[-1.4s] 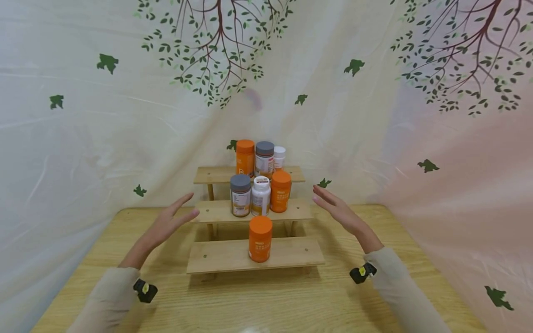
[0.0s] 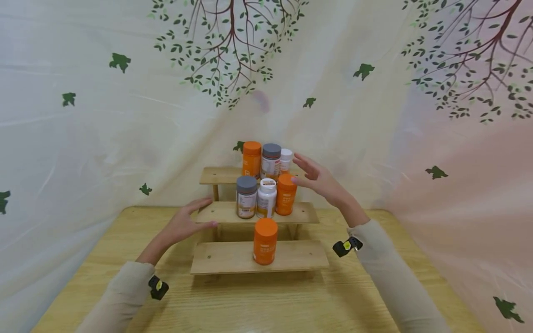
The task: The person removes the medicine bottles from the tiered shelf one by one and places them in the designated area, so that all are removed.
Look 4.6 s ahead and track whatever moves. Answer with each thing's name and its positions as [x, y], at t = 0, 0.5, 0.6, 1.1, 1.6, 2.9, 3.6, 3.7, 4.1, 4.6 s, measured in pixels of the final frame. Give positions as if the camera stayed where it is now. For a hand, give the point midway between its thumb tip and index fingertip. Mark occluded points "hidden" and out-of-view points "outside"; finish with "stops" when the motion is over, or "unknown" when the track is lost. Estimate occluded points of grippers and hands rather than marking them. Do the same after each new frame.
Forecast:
small white medicine bottle: [286, 161] [286, 161] [286, 161] [286, 161] [285, 162] [297, 159] [322, 165] [326, 166] [333, 176] [330, 192]
right hand: [295, 166] [293, 153] [292, 152] [287, 157] [285, 160] [298, 157] [323, 162] [327, 164] [334, 173] [331, 189]

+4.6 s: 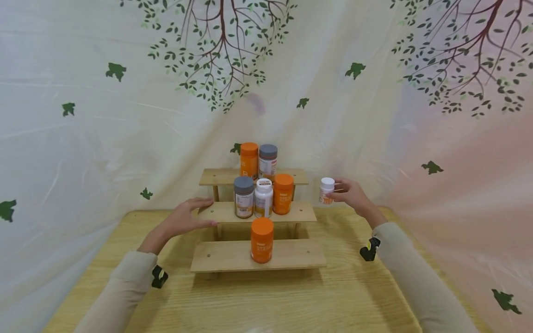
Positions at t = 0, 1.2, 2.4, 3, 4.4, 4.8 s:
small white medicine bottle: [326, 191] [321, 208] stops
right hand: [328, 188] [322, 207] [321, 211] [322, 205] [309, 163] [295, 156]

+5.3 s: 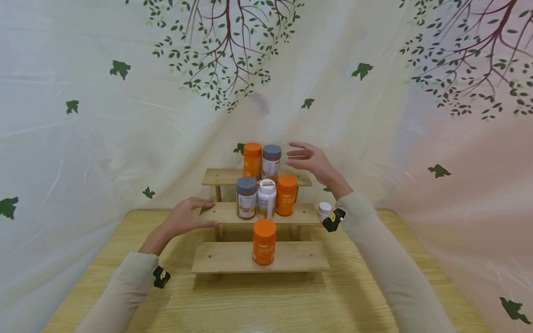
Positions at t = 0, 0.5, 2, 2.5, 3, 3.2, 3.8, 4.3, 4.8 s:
medicine bottle with gray cap: [272, 162] [272, 162] [273, 162] [279, 160] [295, 159] [303, 160] [325, 166] [338, 179] [344, 194]
right hand: [289, 153] [278, 154] [274, 159] [281, 156] [297, 154] [305, 155] [327, 160] [340, 173] [346, 188]

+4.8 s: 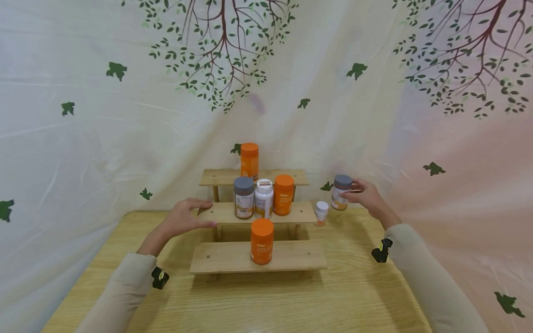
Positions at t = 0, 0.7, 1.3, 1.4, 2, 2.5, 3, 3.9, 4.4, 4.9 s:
medicine bottle with gray cap: [341, 192] [340, 204] [337, 210] stops
right hand: [343, 187] [342, 199] [339, 205] [339, 205] [337, 207] [337, 208] [337, 207] [340, 196] [337, 180] [324, 161]

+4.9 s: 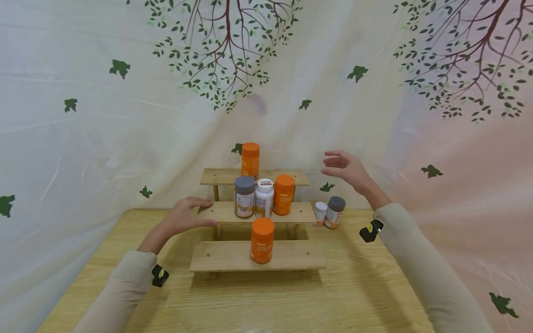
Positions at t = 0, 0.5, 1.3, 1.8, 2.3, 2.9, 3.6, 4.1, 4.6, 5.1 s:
orange medicine bottle: [250, 161] [250, 161] [250, 161] [250, 161] [250, 161] [250, 162] [251, 162] [254, 157] [257, 151] [275, 142]
right hand: [324, 162] [301, 152] [275, 148] [265, 150] [257, 152] [255, 155] [252, 156] [256, 149] [260, 143] [279, 134]

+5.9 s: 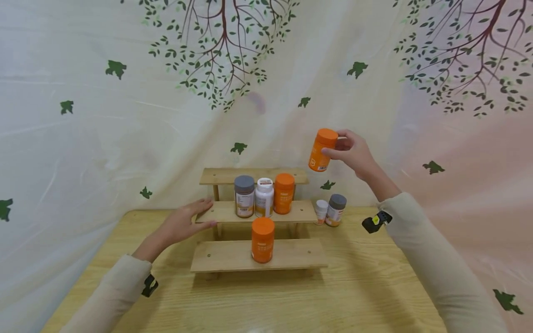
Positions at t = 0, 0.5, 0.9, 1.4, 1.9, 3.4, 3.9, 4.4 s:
orange medicine bottle: [323, 150] [341, 162] [352, 176] [358, 185] [363, 191] [356, 207] stops
right hand: [326, 143] [347, 156] [357, 169] [362, 179] [366, 186] [359, 201] [357, 203] [356, 203]

